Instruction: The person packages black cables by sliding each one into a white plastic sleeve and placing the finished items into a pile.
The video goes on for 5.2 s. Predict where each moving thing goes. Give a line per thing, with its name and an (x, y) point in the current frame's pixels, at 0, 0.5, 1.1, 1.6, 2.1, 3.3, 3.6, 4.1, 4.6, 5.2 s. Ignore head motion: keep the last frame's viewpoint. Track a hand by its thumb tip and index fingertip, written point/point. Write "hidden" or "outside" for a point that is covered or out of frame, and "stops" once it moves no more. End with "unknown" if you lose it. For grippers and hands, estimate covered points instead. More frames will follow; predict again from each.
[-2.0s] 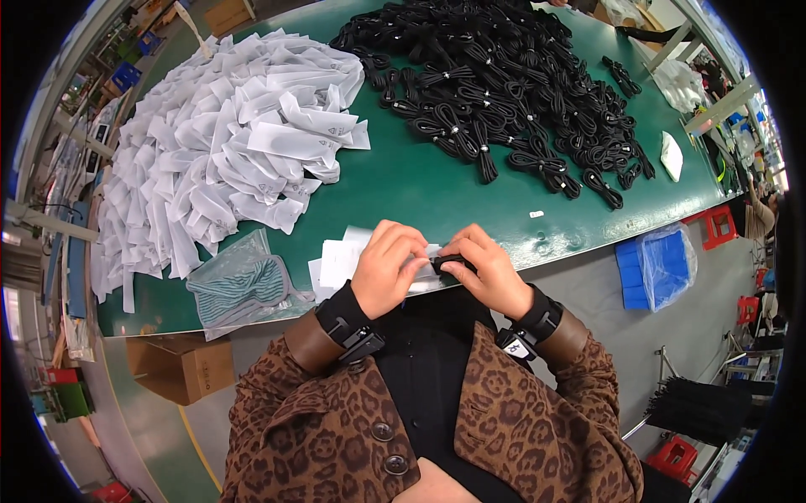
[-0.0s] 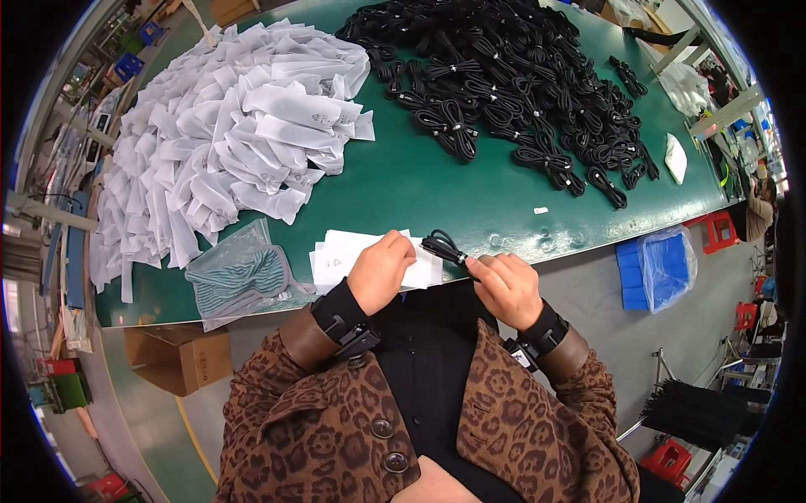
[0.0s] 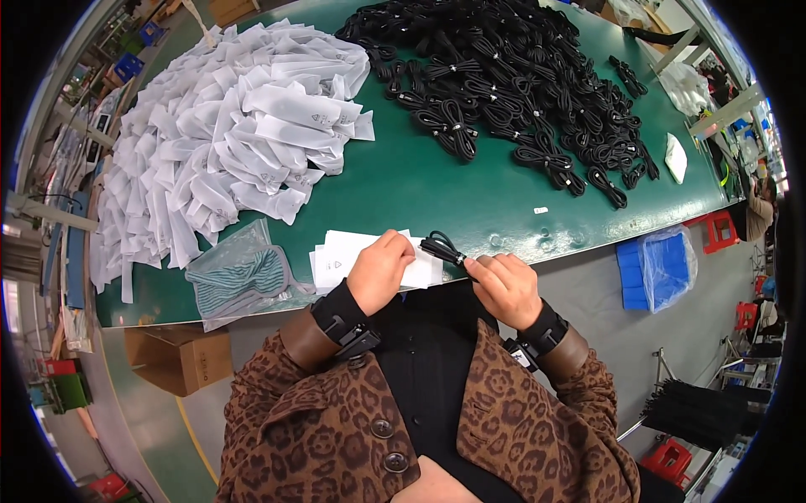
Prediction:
coiled black cable: (448, 251) (439, 269) (439, 241) (304, 119) hidden hidden hidden hidden hidden hidden
coiled black cable: (542, 158) (542, 158) (542, 158) (542, 158) (507, 175) (455, 263) (443, 249) (440, 225) hidden hidden
coiled black cable: (558, 177) (558, 177) (558, 177) (558, 177) (558, 177) (558, 177) (558, 177) (558, 177) (553, 178) (467, 245)
white plastic sleeve: (378, 258) (367, 228) (379, 231) (317, 130) (265, 112) (265, 112) (265, 112) (265, 112) hidden hidden
white plastic sleeve: hidden (381, 259) (381, 259) (381, 259) (381, 259) (372, 256) (392, 252) (412, 239) (348, 145) (348, 145)
white plastic sleeve: hidden hidden hidden hidden hidden hidden hidden (411, 269) (411, 269) (380, 256)
left hand: (410, 258)/(406, 255) (411, 259)/(411, 254) (411, 233)/(406, 228) (270, 99)/(289, 105) (312, 164)/(309, 150) (424, 259)/(424, 260) (410, 234)/(406, 232) (416, 208)/(420, 210) (342, 187)/(342, 169) (419, 262)/(415, 259)
right hand: (483, 276)/(473, 259) (466, 282)/(455, 269) (448, 257)/(434, 241) (516, 172)/(517, 155) (523, 188)/(524, 170) (457, 277)/(451, 253) (443, 263)/(433, 235) (443, 243)/(446, 214) (554, 194)/(560, 182) (491, 261)/(488, 244)

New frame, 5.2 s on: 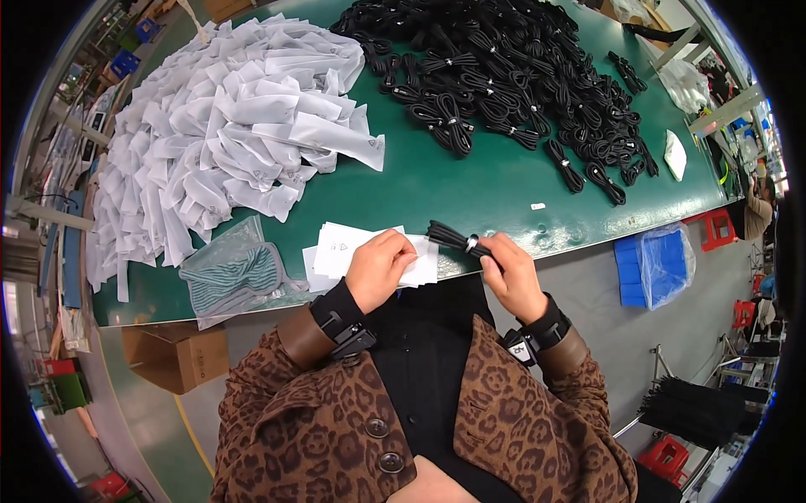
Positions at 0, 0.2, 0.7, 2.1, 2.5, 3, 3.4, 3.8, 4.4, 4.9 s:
coiled black cable: (461, 241) (459, 248) (449, 262) (433, 228) (415, 187) hidden hidden hidden hidden hidden
coiled black cable: hidden hidden (455, 119) (455, 119) (455, 119) (452, 117) (487, 144) (450, 191) (454, 222) (448, 257)
white plastic sleeve: (371, 253) (370, 252) (372, 254) (400, 241) (393, 211) (286, 97) (333, 127) stops
left hand: (412, 258)/(408, 255) (413, 257)/(409, 256) (405, 252)/(404, 249) (408, 219)/(399, 220) (391, 182)/(387, 187) (260, 110)/(259, 104) (260, 265)/(246, 253) (254, 267)/(244, 267) (409, 270)/(409, 258) (402, 254)/(401, 250)
right hand: (486, 257)/(482, 241) (484, 267)/(479, 248) (477, 275)/(466, 249) (434, 239)/(437, 215) (420, 212)/(425, 190) (453, 139)/(450, 110) (490, 167)/(495, 154) (464, 202)/(468, 188) (463, 233)/(460, 210) (458, 270)/(451, 242)

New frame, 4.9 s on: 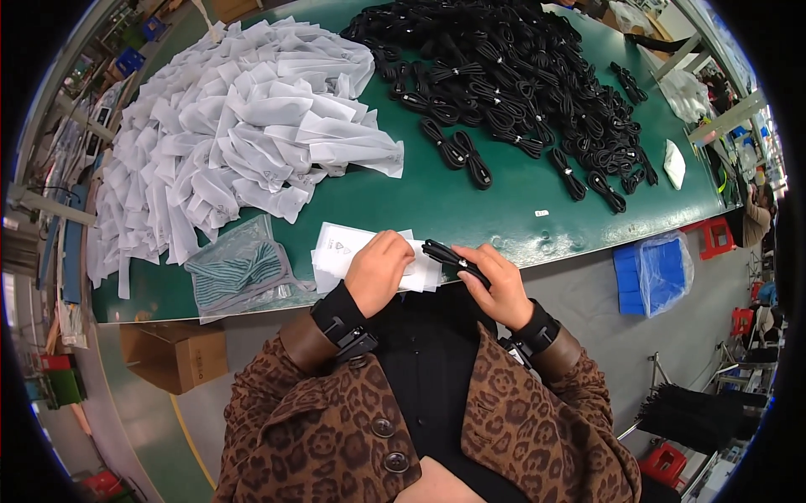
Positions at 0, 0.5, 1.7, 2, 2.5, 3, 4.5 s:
coiled black cable: (455, 260) (447, 269) (326, 149) hidden hidden hidden hidden
coiled black cable: (472, 160) (472, 160) (472, 160) (482, 173) (459, 243) (444, 266) hidden
coiled black cable: (442, 143) (442, 143) (442, 143) (442, 143) (442, 143) (442, 143) (465, 174)
white plastic sleeve: (365, 253) (367, 257) (332, 150) (283, 180) stops
white plastic sleeve: hidden hidden (397, 261) (397, 261) (373, 258) (373, 257) (277, 112)
left hand: (409, 257)/(407, 253) (409, 258)/(410, 255) (288, 120)/(302, 110) (387, 236)/(387, 215) (415, 267)/(408, 263) (411, 262)/(408, 257) (268, 133)/(264, 119)
right hand: (464, 274)/(457, 246) (452, 277)/(446, 257) (463, 191)/(465, 170) (489, 191)/(489, 175) (467, 256)/(466, 228) (463, 276)/(452, 256) (473, 196)/(472, 164)

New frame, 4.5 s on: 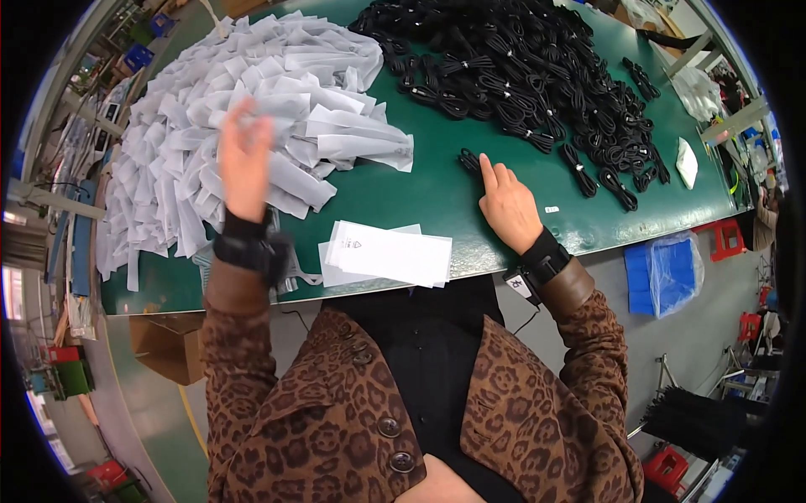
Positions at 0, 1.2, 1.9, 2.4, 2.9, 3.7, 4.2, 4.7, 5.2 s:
coiled black cable: (474, 169) (460, 261) (434, 195) hidden hidden hidden hidden hidden hidden
coiled black cable: (578, 170) (578, 170) (578, 170) (568, 169) (476, 232) (459, 260) (435, 222) hidden hidden
coiled black cable: hidden (528, 135) (528, 135) (528, 135) (528, 135) (528, 135) (528, 135) (528, 143) (484, 205)
white plastic sleeve: (390, 254) (385, 229) (404, 225) (323, 117) stops
white plastic sleeve: hidden hidden (400, 260) (400, 260) (381, 253) (372, 243) (411, 223) (295, 138) (324, 164)
left hand: (272, 130)/(269, 116) (425, 250)/(423, 248) (411, 189)/(411, 193) (364, 187)/(361, 164) (427, 258)/(421, 253) (422, 250)/(420, 248) (413, 204)/(411, 202) (320, 153)/(314, 141) (439, 262)/(433, 256)
right hand: (482, 192)/(480, 159) (465, 266)/(457, 245) (453, 213)/(446, 192) (571, 183)/(575, 164) (484, 243)/(480, 216) (461, 260)/(454, 244) (458, 234)/(453, 207) (534, 169)/(532, 144) (499, 221)/(498, 201)

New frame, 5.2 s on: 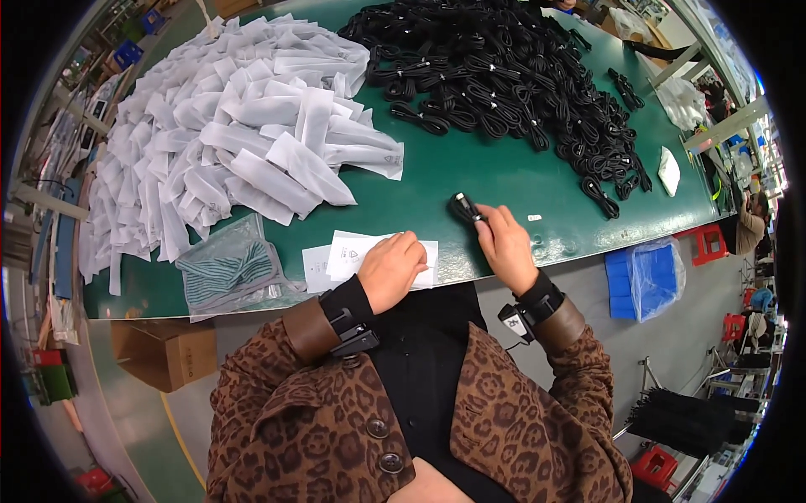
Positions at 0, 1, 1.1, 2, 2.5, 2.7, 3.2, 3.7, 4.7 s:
coiled black cable: (469, 210) (454, 254) (454, 252) (447, 254) (452, 209) hidden hidden hidden hidden
white plastic sleeve: (375, 258) (389, 250) (390, 248) (413, 217) (473, 206) (452, 207) (337, 130) (308, 122) (278, 167)
left hand: (423, 267)/(417, 260) (409, 248)/(405, 249) (410, 247)/(405, 248) (414, 249)/(412, 246) (427, 211)/(420, 213) (420, 194)/(418, 201) (353, 186)/(354, 130) (339, 178)/(362, 139) (289, 205)/(308, 160)
right hand: (482, 226)/(481, 207) (460, 270)/(455, 245) (460, 271)/(454, 245) (433, 276)/(430, 258) (444, 241)/(462, 206) (427, 242)/(433, 217) (472, 162)/(477, 136) (458, 142)/(456, 115) (426, 152)/(415, 119)

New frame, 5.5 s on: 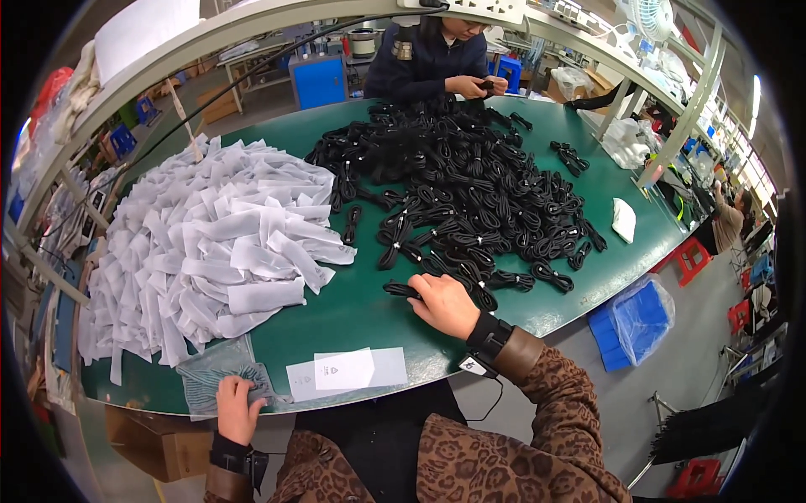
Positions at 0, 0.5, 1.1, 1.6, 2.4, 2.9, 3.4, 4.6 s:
coiled black cable: (405, 290) (420, 323) (407, 340) (443, 289) (416, 355) (418, 369) (413, 346) hidden
white plastic sleeve: (344, 370) (344, 370) (347, 370) (350, 373) (353, 366) (350, 367) (378, 352) (273, 241)
left hand: (260, 403)/(249, 386) (243, 374)/(236, 370) (393, 378)/(390, 367) (384, 375)/(379, 373) (383, 363)/(377, 361) (388, 367)/(389, 363) (375, 353)/(371, 347) (282, 308)/(278, 289)
right hand: (414, 304)/(414, 291) (431, 334)/(420, 313) (420, 348)/(413, 325) (450, 306)/(452, 282) (437, 361)/(419, 344) (421, 370)/(415, 354) (402, 354)/(407, 337) (436, 307)/(434, 298)

